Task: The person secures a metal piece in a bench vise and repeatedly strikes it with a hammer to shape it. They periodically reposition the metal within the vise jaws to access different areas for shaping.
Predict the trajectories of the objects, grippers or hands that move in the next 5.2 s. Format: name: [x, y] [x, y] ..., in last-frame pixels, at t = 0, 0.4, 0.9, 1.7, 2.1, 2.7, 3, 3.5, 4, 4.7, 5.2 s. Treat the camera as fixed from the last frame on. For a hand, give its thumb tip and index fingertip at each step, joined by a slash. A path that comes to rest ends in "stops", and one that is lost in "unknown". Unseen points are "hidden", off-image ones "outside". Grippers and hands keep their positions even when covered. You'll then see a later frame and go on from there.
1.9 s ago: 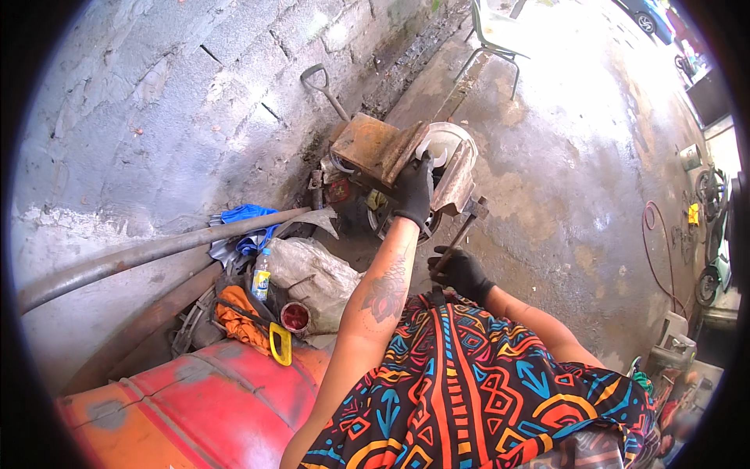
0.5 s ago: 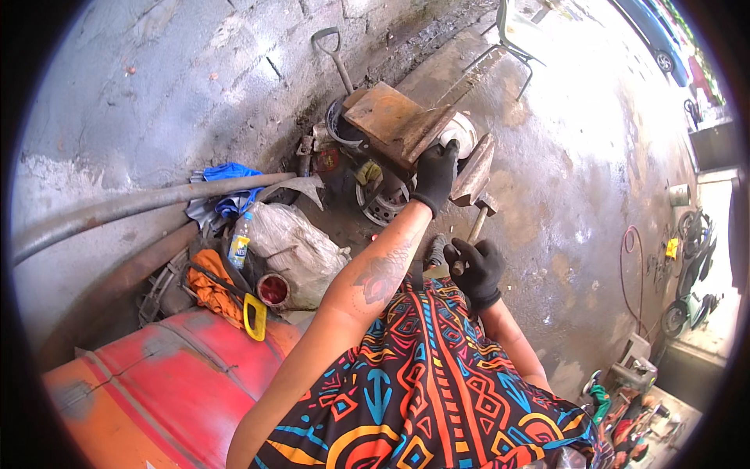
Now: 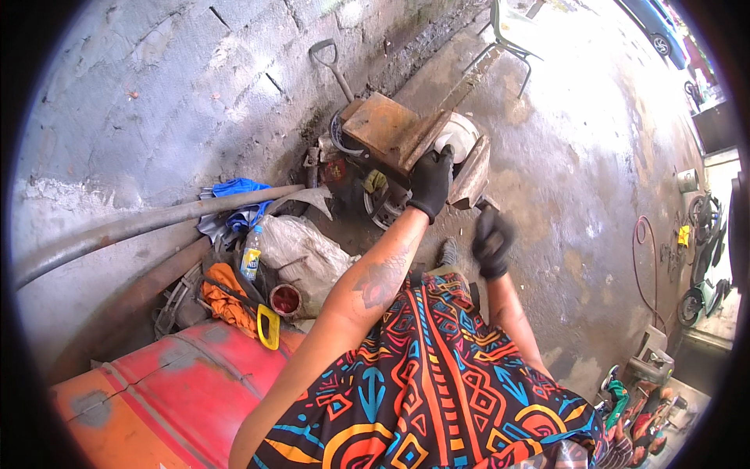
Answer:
C-shaped silver metal piece: [444, 147] [437, 148] [434, 157] [420, 156] [399, 172] [416, 150] [430, 145] [437, 146] [448, 143] [442, 143] [441, 143]
steel bench vise handle: [487, 211] [491, 193] [472, 210] [466, 202] [451, 223] [440, 215] [453, 217] [464, 222] [471, 226] [466, 240] [474, 226]
left hand: [444, 146]/[446, 156] [441, 154]/[445, 162] [434, 157]/[434, 157] [427, 160]/[424, 159] [406, 186]/[394, 176] [417, 148]/[420, 150] [440, 148]/[433, 153] [443, 146]/[442, 154] [449, 146]/[448, 161] [444, 143]/[444, 152] [444, 144]/[443, 152]
right hand: [478, 208]/[485, 218] [506, 139]/[496, 151] [461, 185]/[464, 188] [477, 197]/[472, 186] [449, 195]/[456, 201] [428, 214]/[426, 212] [434, 220]/[432, 225] [438, 229]/[434, 234] [434, 241]/[434, 247] [436, 271]/[443, 254] [430, 254]/[435, 250]

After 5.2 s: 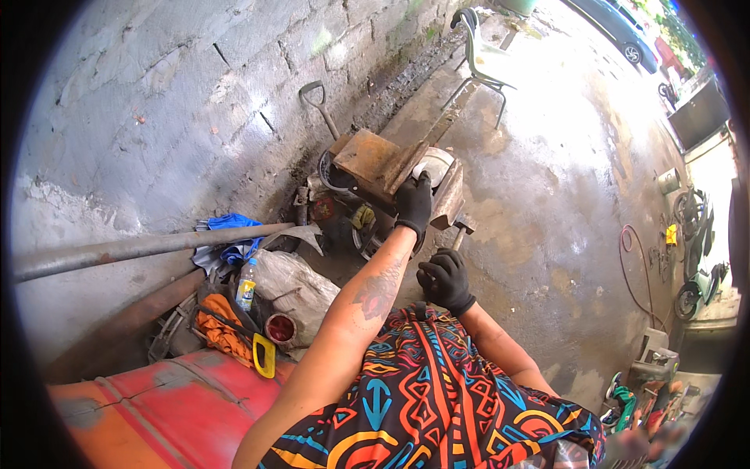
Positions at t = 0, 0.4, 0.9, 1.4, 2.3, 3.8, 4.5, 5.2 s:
steel bench vise handle: [457, 244] [457, 240] [459, 241] [458, 242] [458, 243] [465, 231] [464, 234] [467, 239]
left hand: [426, 173]/[426, 180] [423, 173]/[425, 184] [421, 177]/[420, 177] [416, 177]/[421, 192] [418, 188]/[420, 198] [416, 181]/[418, 192] [365, 157]/[354, 175] [367, 167]/[364, 177]
right hand: [418, 273]/[422, 268] [423, 267]/[436, 274] [423, 277]/[435, 280] [422, 277]/[433, 279] [442, 312]/[447, 302] [463, 296]/[453, 294] [455, 297]/[455, 290] [458, 316]/[445, 326]

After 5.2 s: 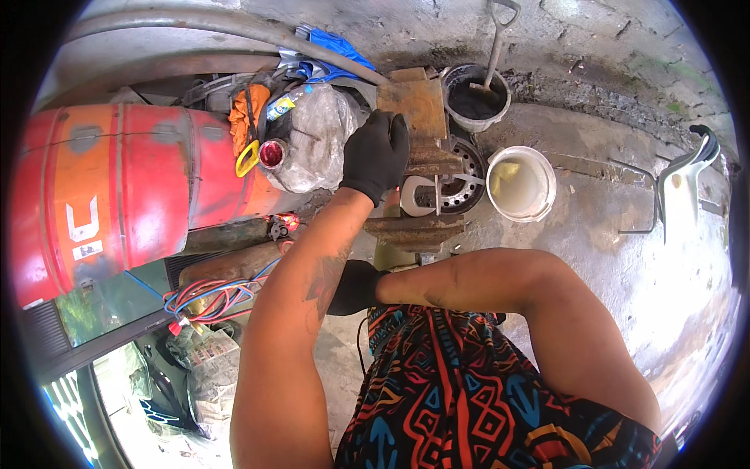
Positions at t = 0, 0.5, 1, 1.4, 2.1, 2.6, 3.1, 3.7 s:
steel bench vise handle: [405, 272] [404, 275] [410, 268] [405, 272] [419, 275] [437, 286] [438, 307] [446, 285]
left hand: [399, 120]/[393, 125] [392, 123]/[386, 133] [399, 116]/[389, 126] [396, 130]/[381, 129] [371, 129]/[365, 126] [376, 128]/[371, 130] [351, 159]/[347, 172] [396, 180]/[407, 166]
right hand: [320, 297]/[314, 288] [332, 314]/[333, 304] [332, 307]/[337, 295] [339, 321]/[337, 305] [396, 340]/[389, 335] [437, 341]/[437, 330] [423, 335]/[435, 319] [421, 302]/[426, 300]

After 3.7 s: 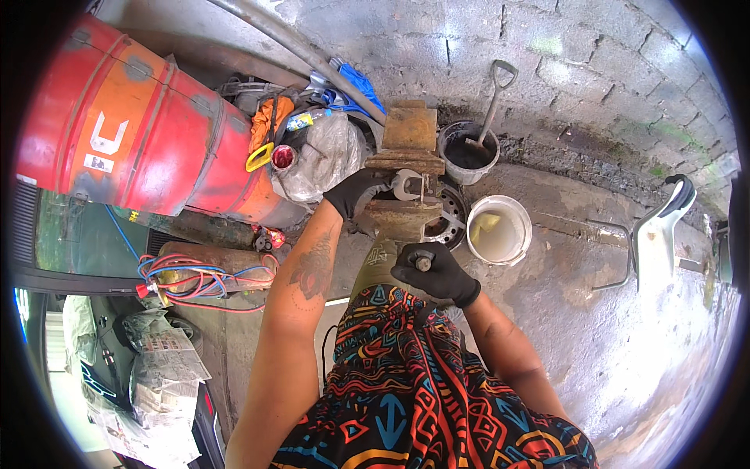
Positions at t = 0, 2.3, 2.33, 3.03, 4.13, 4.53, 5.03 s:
steel bench vise handle: [422, 261] hidden hidden hidden hidden [444, 261] [444, 261]
left hand: [391, 180]/[401, 174] [419, 297]/[405, 289] [419, 297]/[405, 289] [464, 293]/[444, 288] [497, 274]/[480, 264] [401, 171]/[382, 173] [388, 177]/[395, 175]
right hand: [397, 274]/[402, 274] [412, 224]/[417, 209] [411, 225]/[417, 209] [410, 216]/[418, 199] [433, 227]/[435, 218] [526, 363]/[524, 365] [500, 358]/[497, 355]

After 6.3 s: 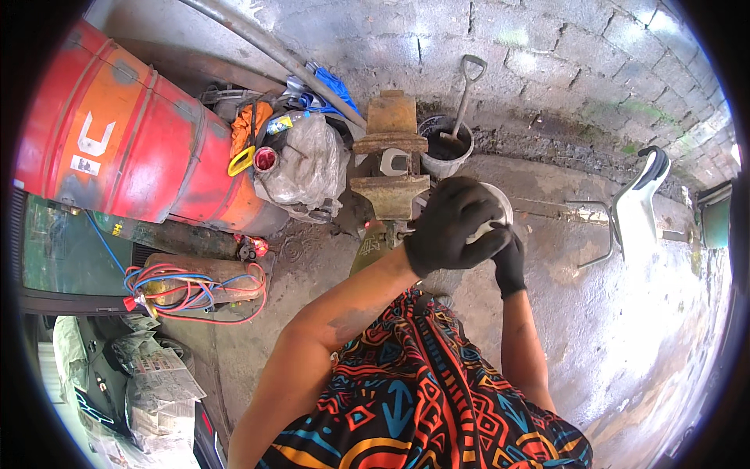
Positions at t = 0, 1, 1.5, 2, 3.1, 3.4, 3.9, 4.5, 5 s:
steel bench vise handle: [457, 227] [430, 219] [410, 231] [416, 239] [424, 239] stops
small dark metal bar: hidden hidden hidden hidden hidden hidden hidden [319, 182] [403, 145]
left hand: [500, 238]/[495, 213] [451, 257]/[450, 249] [451, 264]/[446, 259] [461, 244]/[453, 241] [248, 162]/[246, 163] [254, 148]/[252, 153] [250, 148]/[244, 150] [313, 188]/[323, 174] [378, 176]/[385, 165]
right hand: [506, 225]/[489, 223] [450, 216]/[441, 220] [446, 237]/[436, 232] [455, 226]/[450, 217] [477, 326]/[477, 327] [432, 352]/[433, 353] [374, 358]/[373, 363] [312, 183]/[333, 168] [405, 144]/[422, 125]

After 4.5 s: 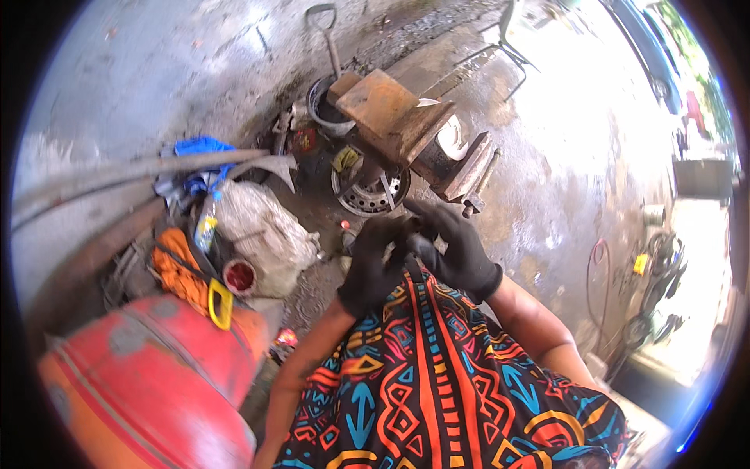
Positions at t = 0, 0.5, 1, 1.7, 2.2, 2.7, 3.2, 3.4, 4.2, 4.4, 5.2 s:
small dark metal bar: [411, 230] [484, 128] [459, 131] [475, 117] [463, 124] [452, 137] [477, 110] [459, 128] [463, 149] [457, 148] [454, 148]
left hand: [398, 242]/[399, 219] [465, 172]/[446, 157] [457, 154]/[460, 155] [458, 157]/[460, 151] [458, 158]/[463, 155] [457, 155]/[460, 150] [456, 157]/[459, 154] [459, 160]/[460, 157] [442, 174]/[441, 168] [446, 173]/[447, 166] [422, 168]/[416, 152]
right hand: [420, 237]/[419, 204] [487, 126]/[493, 100] [468, 129]/[466, 115] [478, 120]/[479, 108] [479, 126]/[471, 115] [467, 133]/[464, 125] [484, 121]/[480, 109] [471, 129]/[465, 116] [476, 143]/[474, 121] [465, 147]/[466, 122] [455, 150]/[457, 123]

